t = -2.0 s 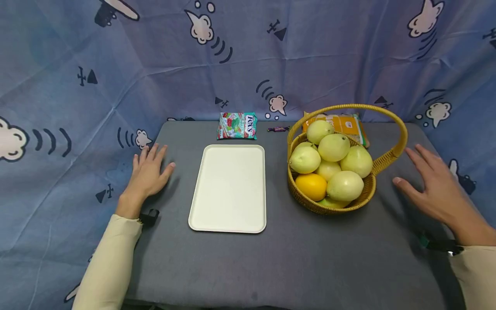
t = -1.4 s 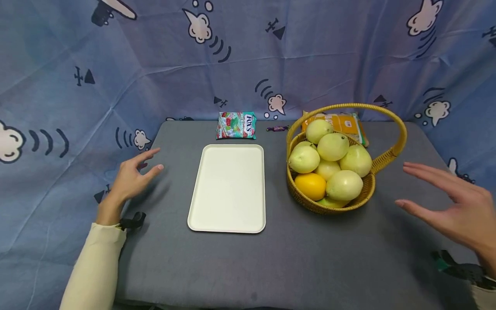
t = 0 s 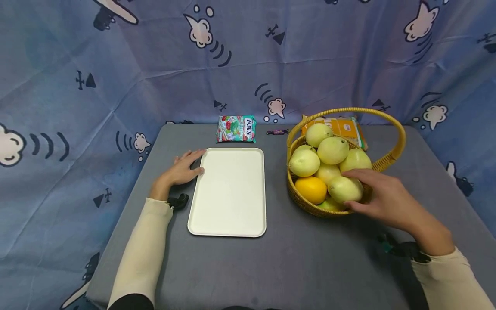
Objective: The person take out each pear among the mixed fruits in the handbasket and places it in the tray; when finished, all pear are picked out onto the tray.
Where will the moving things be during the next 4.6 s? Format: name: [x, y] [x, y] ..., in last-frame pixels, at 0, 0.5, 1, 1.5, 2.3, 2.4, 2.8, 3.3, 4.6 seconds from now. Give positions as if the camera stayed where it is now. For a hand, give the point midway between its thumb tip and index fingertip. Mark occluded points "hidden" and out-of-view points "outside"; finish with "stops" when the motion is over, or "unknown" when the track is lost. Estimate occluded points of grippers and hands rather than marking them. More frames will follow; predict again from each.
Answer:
pale yellow-green pear: [345, 189] [322, 171] [274, 152] [229, 148] [218, 153] [217, 155] stops
right hand: [351, 190] [333, 173] [285, 153] [240, 146] [228, 150] [226, 152] [225, 152] [236, 168] [342, 150]

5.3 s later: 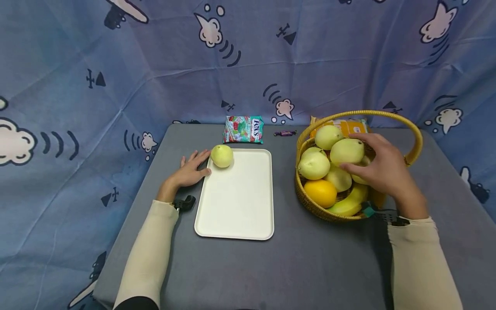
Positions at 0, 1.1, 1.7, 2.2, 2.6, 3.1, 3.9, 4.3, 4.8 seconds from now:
pale yellow-green pear: [347, 152] [304, 152] [255, 150] [246, 153] stops
right hand: [353, 152] [312, 152] [261, 149] [253, 150] [251, 152] [251, 150] [265, 169] [316, 181] [353, 186]

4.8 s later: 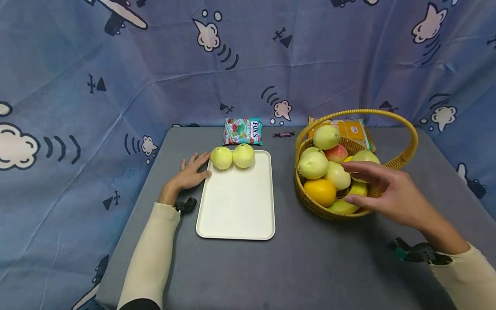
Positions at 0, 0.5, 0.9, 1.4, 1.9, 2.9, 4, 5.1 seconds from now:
pale yellow-green pear: [312, 164] [312, 164] [312, 164] [312, 165] [317, 166] [265, 176] [224, 179] [221, 177]
right hand: [352, 183] [340, 175] [322, 167] [316, 166] [322, 165] [271, 174] [231, 178] [262, 193]

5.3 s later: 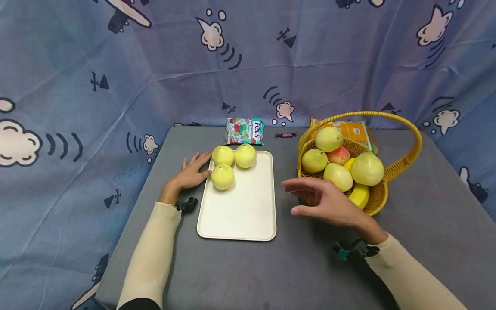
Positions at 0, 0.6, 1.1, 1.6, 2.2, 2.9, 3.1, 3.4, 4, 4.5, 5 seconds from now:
pale yellow-green pear: [367, 169] [367, 169] [366, 168] [364, 167] [363, 165] [320, 171] [301, 175] [278, 176] [252, 175] [245, 175] [245, 176]
right hand: [296, 196] [369, 171] [372, 168] [369, 166] [368, 161] [326, 169] [307, 174] [284, 176] [260, 174] [252, 175] [258, 182]

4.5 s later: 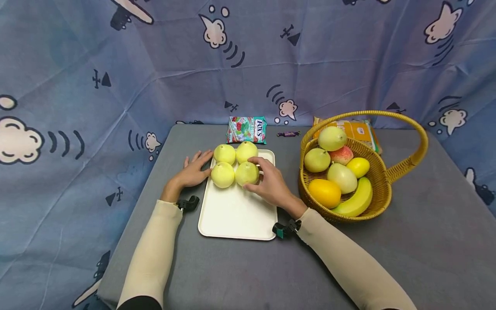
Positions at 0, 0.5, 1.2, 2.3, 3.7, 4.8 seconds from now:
pale yellow-green pear: [342, 178] [342, 178] [342, 178] [341, 178] [271, 182] [217, 195]
right hand: [254, 174] [260, 182] [334, 172] [345, 173] [277, 182] [224, 194]

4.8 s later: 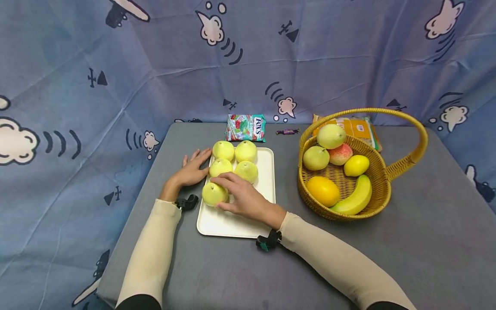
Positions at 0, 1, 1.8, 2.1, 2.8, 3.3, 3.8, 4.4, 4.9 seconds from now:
pale yellow-green pear: [331, 136] [331, 136] [333, 135] [340, 142] [316, 184] [274, 196] [250, 197] [241, 193] [241, 191]
right hand: [222, 193] [332, 143] [338, 135] [344, 140] [320, 183] [278, 196] [255, 197] [246, 193] [251, 193]

